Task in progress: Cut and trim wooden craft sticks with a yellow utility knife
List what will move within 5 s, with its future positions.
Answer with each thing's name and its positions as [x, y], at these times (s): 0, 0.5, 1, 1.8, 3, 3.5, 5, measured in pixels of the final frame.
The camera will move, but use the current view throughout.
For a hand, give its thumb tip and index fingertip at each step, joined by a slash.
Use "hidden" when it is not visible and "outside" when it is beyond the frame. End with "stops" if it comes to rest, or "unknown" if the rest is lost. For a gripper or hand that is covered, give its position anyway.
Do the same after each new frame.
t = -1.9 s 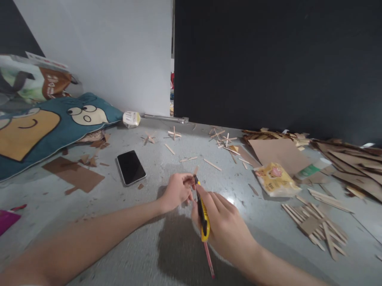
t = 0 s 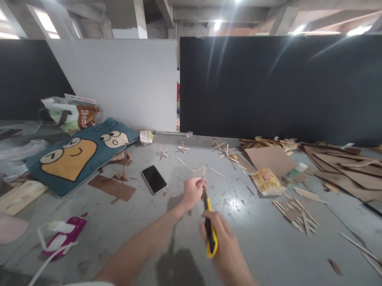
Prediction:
yellow utility knife: [210, 230] [221, 224] [250, 210] [267, 225] [222, 163] [215, 167] [214, 170]
red pencil: [205, 199] [214, 215] [242, 208] [236, 194] stops
short wooden craft stick: [204, 174] [196, 179] [205, 199] [203, 199] [204, 184] stops
left hand: [204, 180]/[206, 184] [200, 184]/[193, 172] [202, 205]/[202, 195] [204, 208]/[207, 198] [206, 192]/[206, 180] stops
right hand: [205, 225]/[201, 222] [223, 229]/[214, 221] [246, 215]/[244, 208] [259, 224]/[261, 221] [222, 147]/[223, 161] [215, 150]/[217, 162] [210, 159]/[216, 168]

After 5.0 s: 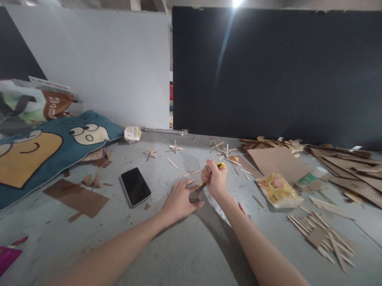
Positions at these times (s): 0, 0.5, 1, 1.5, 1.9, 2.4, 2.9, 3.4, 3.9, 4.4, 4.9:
right hand: [206, 160]/[214, 173] [202, 161]/[209, 175] [200, 165]/[207, 176] [200, 166]/[210, 178] [207, 162]/[215, 175] [211, 166]/[217, 177] [208, 167]/[212, 177] [209, 166]/[215, 176] [209, 166]/[214, 176] [209, 167]/[214, 179] [200, 169]/[209, 180]

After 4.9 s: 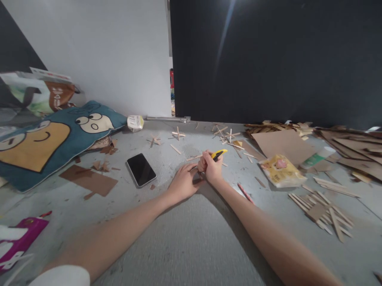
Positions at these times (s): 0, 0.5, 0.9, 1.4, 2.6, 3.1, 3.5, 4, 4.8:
left hand: [203, 182]/[205, 173] [202, 182]/[203, 171] [202, 182]/[204, 171] [203, 182]/[205, 172] [203, 182]/[203, 168] [203, 182]/[200, 167] [205, 184]/[200, 169] [206, 185]/[203, 169] [202, 181]/[199, 162]
right hand: [200, 151]/[209, 161] [206, 149]/[213, 162] [205, 151]/[211, 163] [201, 152]/[209, 162] [208, 144]/[213, 155] [208, 148]/[213, 155] [209, 146]/[213, 154] [207, 146]/[212, 152] [211, 145]/[213, 152]

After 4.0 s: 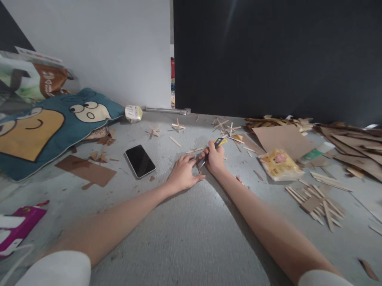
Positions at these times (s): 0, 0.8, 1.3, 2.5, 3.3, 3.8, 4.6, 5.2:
left hand: [204, 177]/[202, 162] [201, 174]/[198, 155] stops
right hand: [207, 139]/[212, 145] [211, 138]/[213, 145] [214, 141]/[215, 146] [210, 140]/[215, 150] [211, 142]/[216, 151] [210, 143]/[215, 153] [204, 141]/[209, 152] [205, 141]/[211, 152]

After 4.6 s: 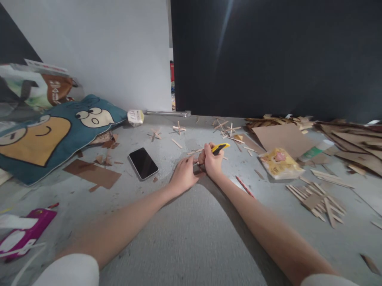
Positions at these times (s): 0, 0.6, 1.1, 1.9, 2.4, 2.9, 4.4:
yellow utility knife: [215, 152] [216, 152] [215, 152] [216, 149] [215, 147] [214, 149] [223, 152]
left hand: [202, 174]/[199, 159] [200, 173]/[200, 162] [201, 172]/[204, 163] [200, 173]/[203, 162] [201, 174]/[200, 154] [199, 174]/[195, 149] [205, 174]/[198, 149]
right hand: [204, 142]/[210, 153] [206, 142]/[212, 153] [204, 143]/[210, 154] [204, 141]/[212, 151] [206, 139]/[213, 147] [204, 143]/[207, 149] [215, 142]/[220, 156]

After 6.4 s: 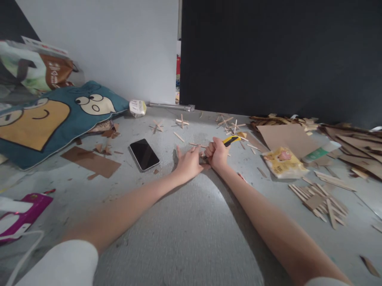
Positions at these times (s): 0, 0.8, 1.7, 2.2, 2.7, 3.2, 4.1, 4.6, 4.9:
yellow utility knife: [224, 145] [225, 145] [223, 145] [223, 145] [222, 144] [223, 145] [235, 136] [237, 126] [240, 124]
short wooden craft stick: [207, 160] [206, 162] [208, 161] [208, 161] [208, 161] [208, 161] [207, 147] [207, 154] [207, 152]
left hand: [208, 164]/[205, 148] [200, 162]/[206, 150] [188, 154]/[194, 148] [187, 155]/[193, 149] [188, 155]/[193, 149] [188, 155]/[194, 149] [210, 158]/[209, 147] [211, 163]/[210, 154] [212, 162]/[210, 156]
right hand: [211, 138]/[220, 148] [215, 134]/[223, 149] [209, 139]/[220, 150] [208, 139]/[219, 150] [207, 138]/[218, 149] [207, 138]/[218, 150] [222, 122]/[227, 142] [234, 106]/[234, 129] [247, 97]/[242, 126]

